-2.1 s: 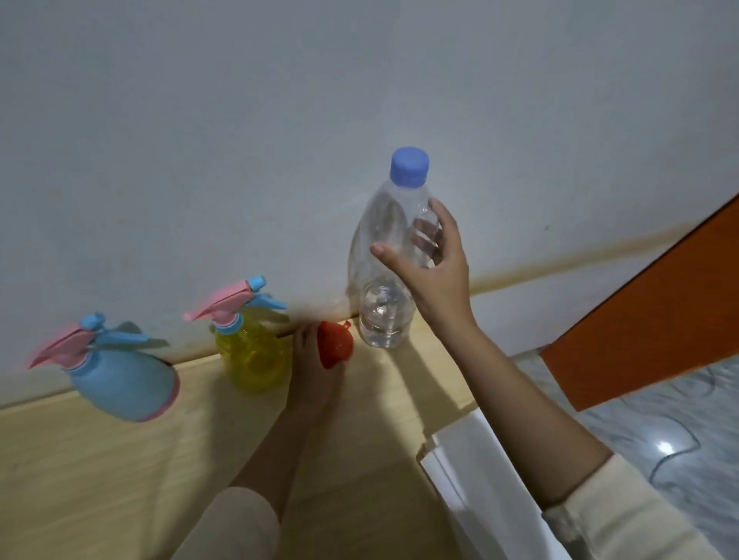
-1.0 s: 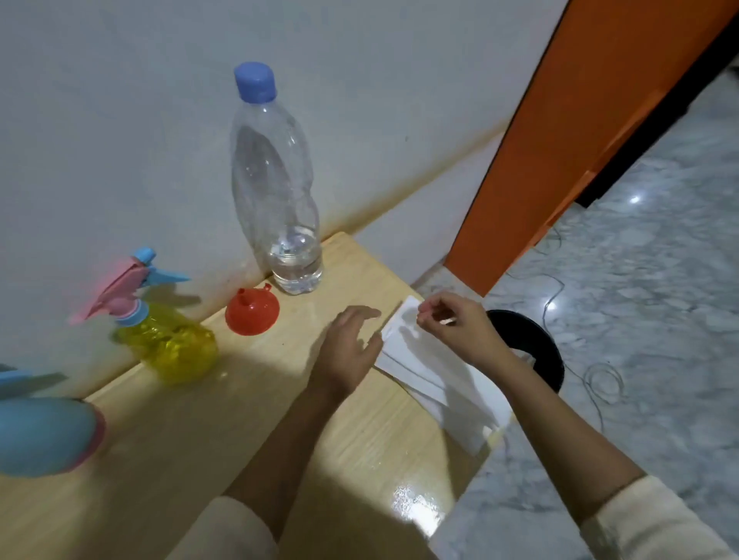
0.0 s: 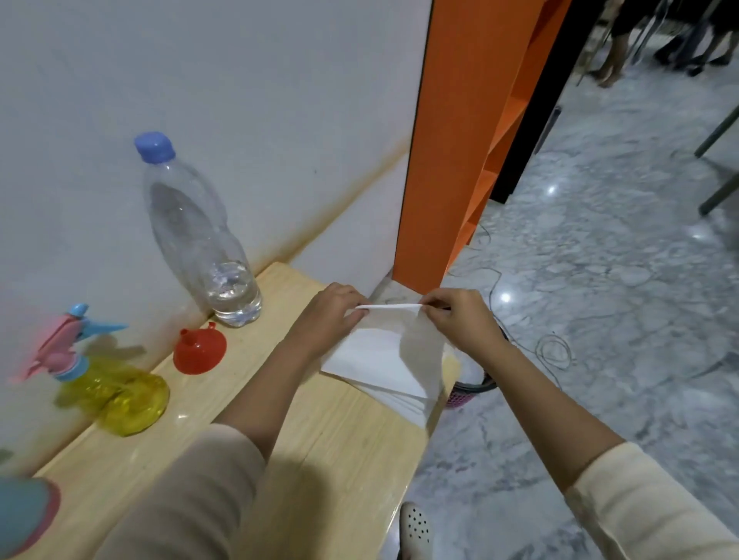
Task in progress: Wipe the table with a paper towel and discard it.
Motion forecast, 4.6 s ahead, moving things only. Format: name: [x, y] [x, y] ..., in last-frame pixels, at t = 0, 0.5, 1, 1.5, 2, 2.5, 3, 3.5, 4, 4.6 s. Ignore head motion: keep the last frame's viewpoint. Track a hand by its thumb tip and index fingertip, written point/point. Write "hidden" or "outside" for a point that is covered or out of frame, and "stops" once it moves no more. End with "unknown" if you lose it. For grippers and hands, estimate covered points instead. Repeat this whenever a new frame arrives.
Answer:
white paper towel sheet: [393, 337] [408, 293] [410, 307] [412, 317] [442, 282] [458, 266] [352, 294] [257, 396] [292, 430] [281, 412]
left hand: [365, 306]/[367, 302] [367, 260]/[373, 260] [365, 299]/[360, 286] [382, 349]/[349, 320] [382, 352]/[349, 322] [380, 354]/[348, 324] [295, 309]/[255, 272] [225, 437]/[221, 421] [269, 469]/[270, 459] [250, 434]/[246, 420]
right hand: [424, 306]/[418, 306] [441, 248]/[430, 251] [435, 268]/[430, 276] [444, 297]/[440, 305] [482, 254]/[473, 260] [474, 242]/[469, 249] [359, 268]/[358, 278] [274, 390]/[267, 394] [308, 407]/[301, 423] [278, 410]/[295, 372]

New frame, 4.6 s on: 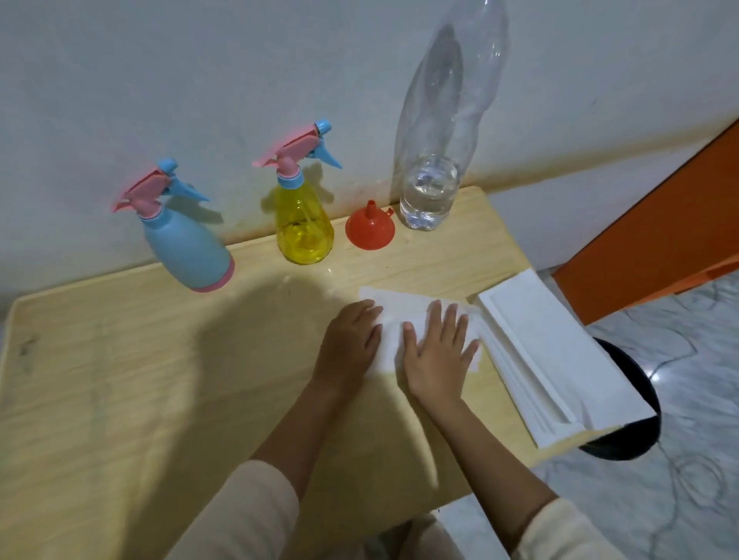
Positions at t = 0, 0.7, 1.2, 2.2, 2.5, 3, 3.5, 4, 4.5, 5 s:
white paper towel sheet: [410, 327] [321, 325] [298, 332] [148, 336] [120, 323] [75, 324] [55, 349] [50, 398] [212, 373] [409, 348]
left hand: [376, 325]/[376, 311] [272, 349]/[254, 321] [192, 402]/[164, 374] [22, 460]/[3, 422] [19, 462]/[2, 425] [14, 473]/outside [11, 497]/outside [7, 505]/outside [78, 496]/[47, 464] [143, 478]/[114, 454]
right hand: [410, 323]/[441, 301] [296, 329]/[311, 283] [272, 333]/[301, 295] [112, 359]/[142, 321] [86, 350]/[109, 314] [53, 362]/[60, 324] [50, 377]/[47, 343] [49, 445]/[53, 410] [210, 405]/[215, 363] [395, 369]/[412, 336]

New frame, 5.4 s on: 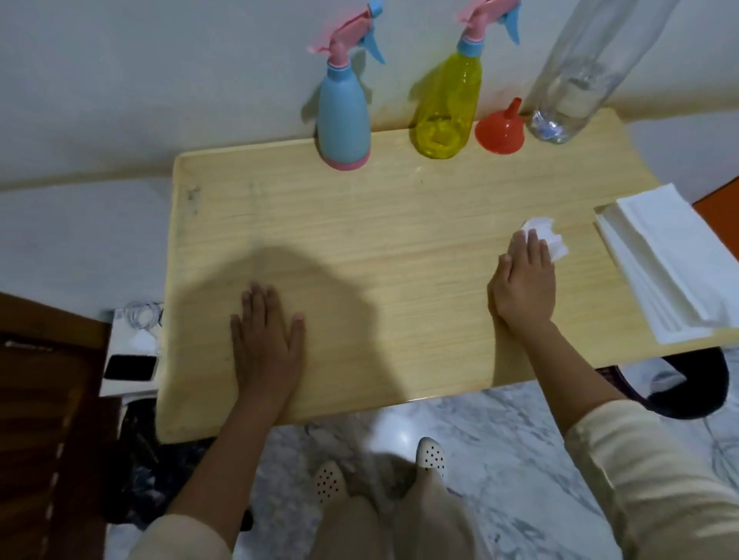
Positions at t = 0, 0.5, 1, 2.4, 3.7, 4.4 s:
white paper towel sheet: [542, 240] [350, 253] [313, 298] [500, 354] [698, 419] outside
left hand: [297, 314]/[266, 285] [214, 369]/[195, 331] [250, 378]/[211, 347] [371, 365]/[319, 336] [595, 416]/[582, 398] outside
right hand: [509, 254]/[524, 232] [309, 282]/[340, 250] [300, 367]/[306, 325] [472, 364]/[517, 294] [700, 431]/[704, 409] outside

